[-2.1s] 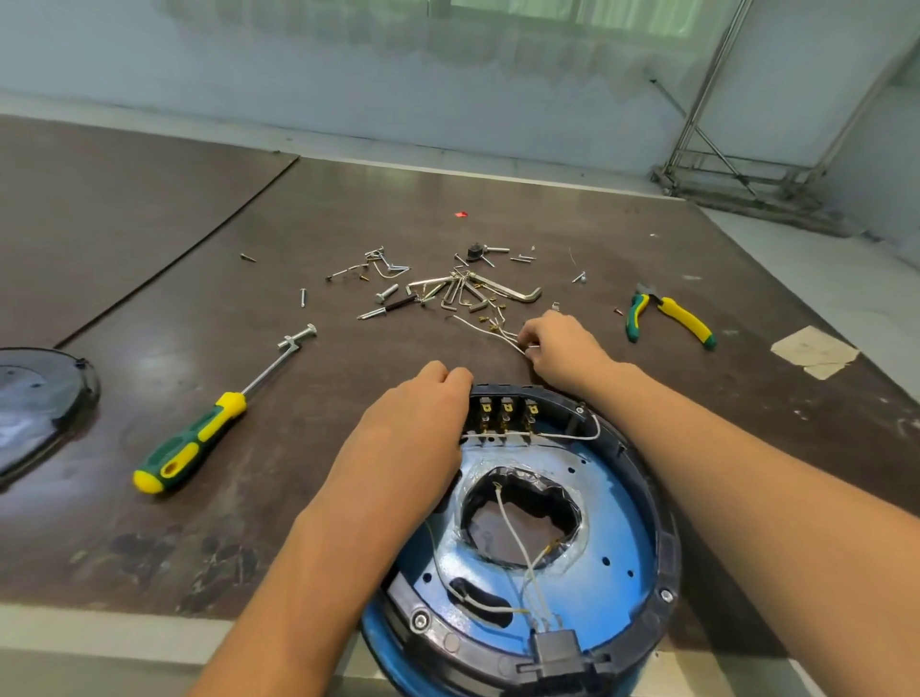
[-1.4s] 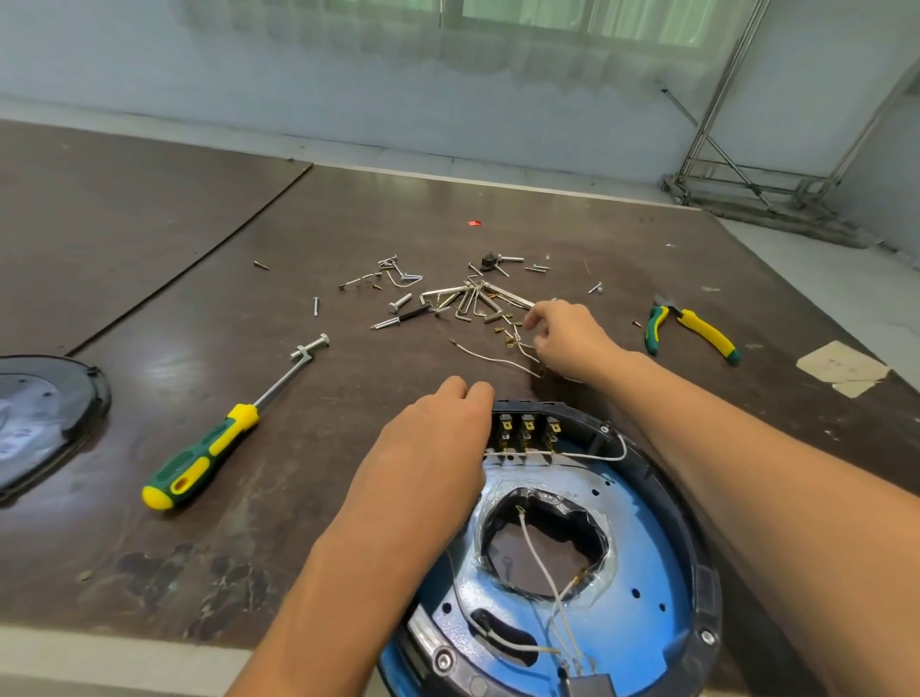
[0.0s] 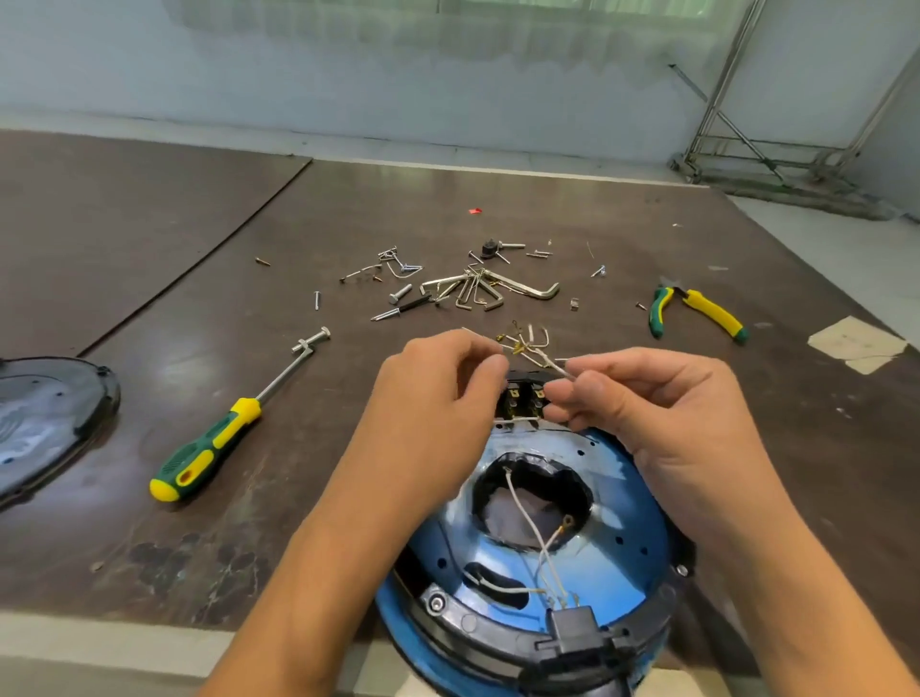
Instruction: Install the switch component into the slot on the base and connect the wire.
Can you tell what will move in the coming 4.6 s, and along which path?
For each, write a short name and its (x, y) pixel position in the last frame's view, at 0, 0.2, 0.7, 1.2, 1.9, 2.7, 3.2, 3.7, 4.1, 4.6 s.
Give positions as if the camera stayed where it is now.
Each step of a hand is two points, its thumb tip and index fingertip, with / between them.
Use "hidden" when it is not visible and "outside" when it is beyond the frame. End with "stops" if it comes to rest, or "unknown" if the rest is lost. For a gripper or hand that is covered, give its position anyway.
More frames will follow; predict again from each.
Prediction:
round blue appliance base with black rim: (532, 529) (532, 529) (532, 529) (532, 529) (532, 529) (546, 557) stops
short white wire with brass terminals: (548, 361) (519, 371) (507, 384) (514, 417) (506, 421) (496, 431) stops
left hand: (495, 353)/(516, 355) (524, 349)/(516, 326) (479, 389)/(494, 333) (503, 413)/(497, 309) (504, 422)/(512, 388) (494, 419)/(488, 396) (499, 429)/(495, 409) (468, 428)/(478, 428) (468, 428)/(478, 427) (478, 425)/(482, 413)
right hand: (576, 382)/(563, 366) (551, 426)/(541, 397) (578, 368)/(569, 341) (520, 421)/(511, 398) (509, 421)/(499, 412) (586, 415)/(543, 378) (504, 435)/(501, 349) (499, 440)/(496, 367) (499, 438)/(496, 366) (505, 430)/(499, 368)

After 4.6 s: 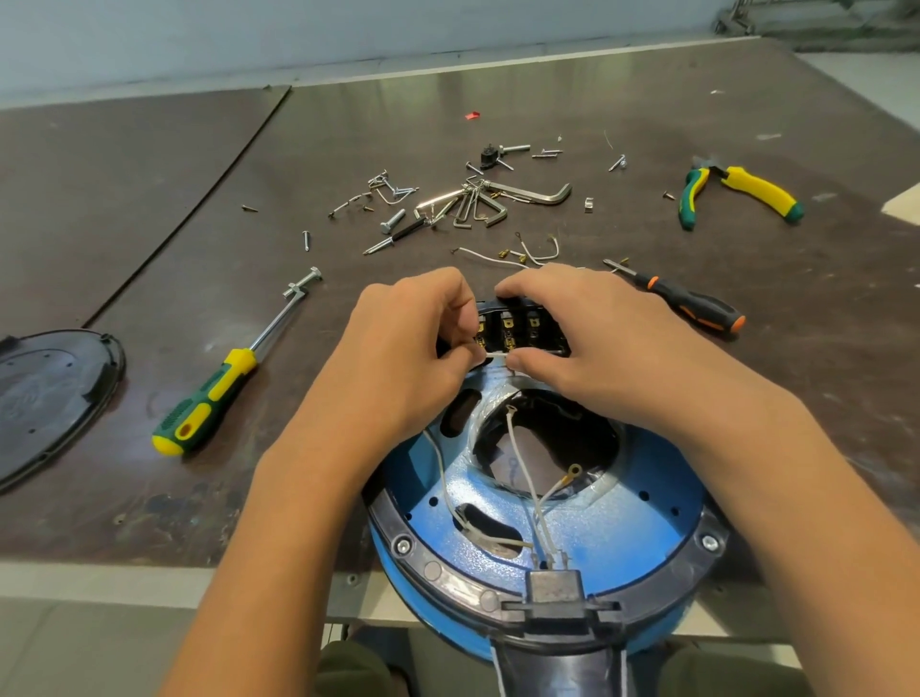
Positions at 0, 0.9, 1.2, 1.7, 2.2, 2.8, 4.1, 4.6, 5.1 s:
short white wire with brass terminals: (494, 355) (504, 359) (496, 374) (498, 371) (505, 370) (502, 365) stops
left hand: (472, 349)/(470, 335) (506, 361)/(489, 299) (494, 370)/(486, 306) (497, 371)/(488, 302) (501, 373)/(505, 364) (502, 371)/(506, 358) (509, 362)/(499, 296) (517, 356)/(496, 296) (510, 355)/(492, 299)
right hand: (501, 352)/(490, 283) (498, 361)/(487, 293) (491, 377)/(478, 305) (496, 373)/(478, 302) (506, 356)/(482, 298) (501, 356)/(485, 303) (508, 344)/(487, 305) stops

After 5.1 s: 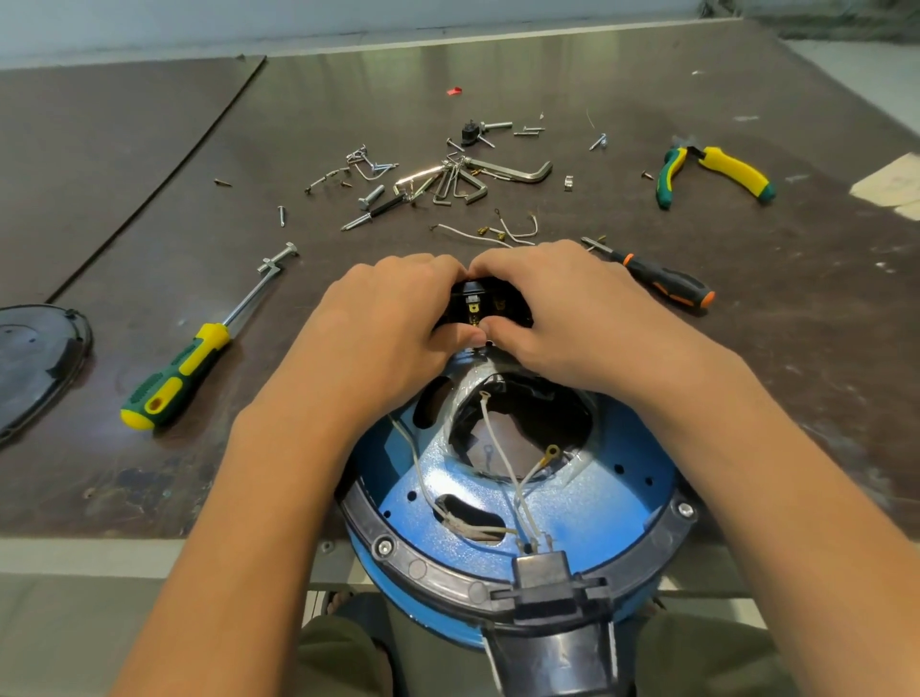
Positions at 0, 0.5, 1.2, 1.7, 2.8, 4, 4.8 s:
white wire with brass ring and spade terminals: hidden hidden hidden hidden (534, 239) (610, 167) (499, 295)
left hand: (484, 328)/(467, 273) (482, 325)/(464, 276) (486, 328)/(468, 266) (489, 324)/(479, 270) (489, 324)/(478, 265) (493, 258)/(481, 196) (494, 234)/(515, 239)
right hand: (477, 316)/(461, 277) (480, 314)/(461, 277) (469, 296)/(466, 247) (551, 225)/(532, 216) (546, 254)/(539, 234) (623, 190)/(640, 151) (514, 327)/(519, 193)

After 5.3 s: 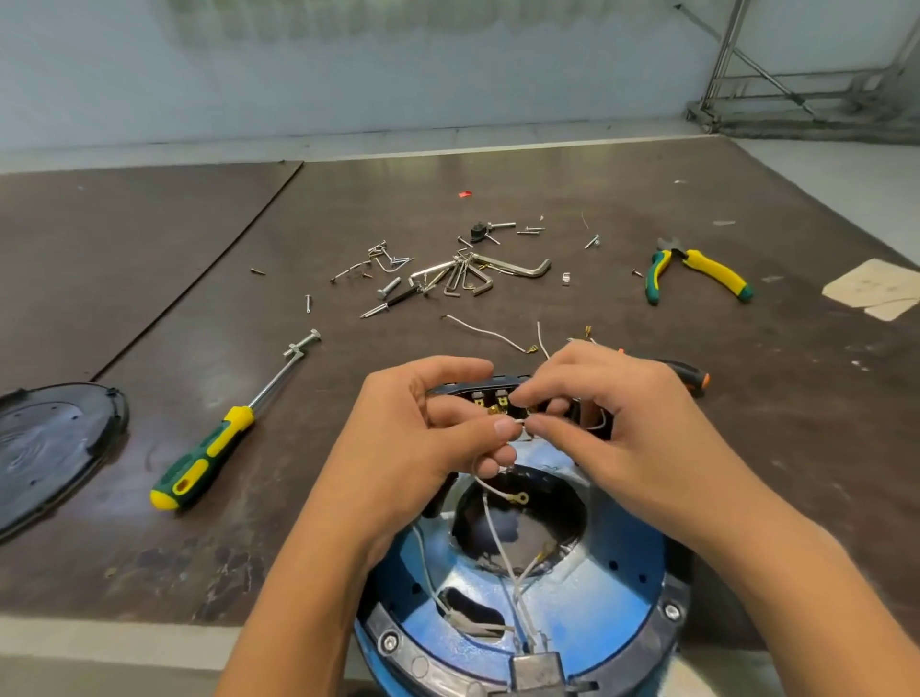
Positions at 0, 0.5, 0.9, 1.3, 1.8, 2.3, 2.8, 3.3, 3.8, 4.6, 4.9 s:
white wire with brass ring and spade terminals: (489, 457) (498, 393) (508, 405) (507, 403) (503, 420) (507, 429) (503, 429) stops
left hand: (511, 427)/(493, 363) (490, 401)/(486, 369) (496, 410)/(510, 419) (498, 407)/(500, 361) (519, 410)/(494, 404) (531, 429)/(490, 449) (504, 416)/(498, 415) (491, 418)/(489, 420) (500, 419)/(499, 423) (499, 423)/(492, 425) (499, 423)/(492, 425)
right hand: (526, 422)/(507, 395) (516, 420)/(509, 413) (537, 399)/(514, 395) (525, 402)/(519, 409) (510, 419)/(502, 432) (513, 423)/(510, 439) (511, 423)/(508, 359) (500, 431)/(491, 368) (492, 432)/(489, 370) stops

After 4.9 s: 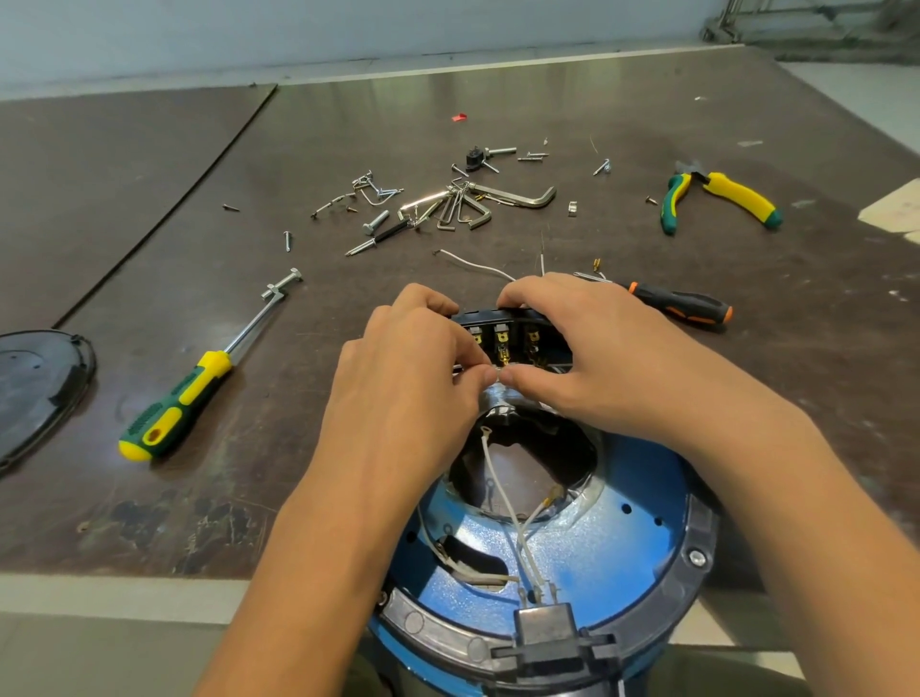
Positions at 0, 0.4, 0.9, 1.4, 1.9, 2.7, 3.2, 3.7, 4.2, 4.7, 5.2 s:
white wire with brass ring and spade terminals: (497, 369) (498, 368) (500, 363) (496, 363) (506, 360) (526, 375) (520, 370) stops
left hand: (499, 361)/(491, 364) (497, 356)/(493, 365) (496, 351)/(481, 369) (488, 352)/(468, 377) (491, 350)/(471, 377) (526, 364)/(519, 349) (491, 374)/(524, 367) (493, 368)/(523, 365) stops
right hand: (486, 370)/(489, 309) (489, 367)/(484, 298) (494, 357)/(484, 298) (493, 351)/(482, 296) (500, 368)/(485, 299) (513, 388)/(476, 328) (546, 353)/(476, 307) (530, 371)/(478, 306) (527, 371)/(479, 309) stops

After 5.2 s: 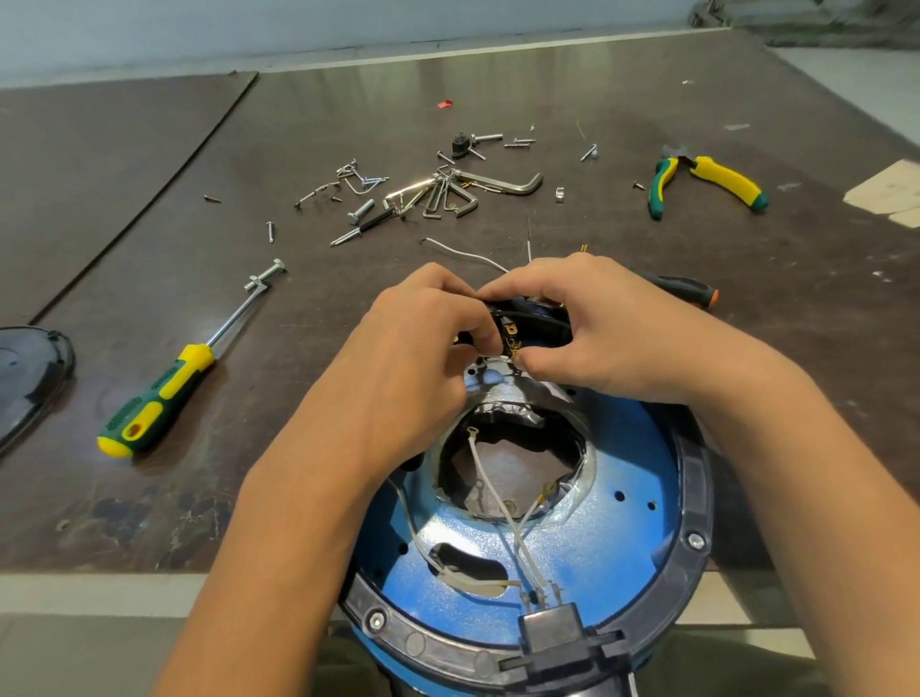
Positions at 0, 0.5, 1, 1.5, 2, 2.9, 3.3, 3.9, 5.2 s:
left hand: (475, 352)/(507, 351) (486, 353)/(508, 354) (487, 356)/(509, 357) (482, 353)/(509, 357) (473, 357)/(510, 356) (469, 351)/(511, 349) (476, 352)/(495, 329) (490, 354)/(482, 291) (489, 344)/(483, 294)

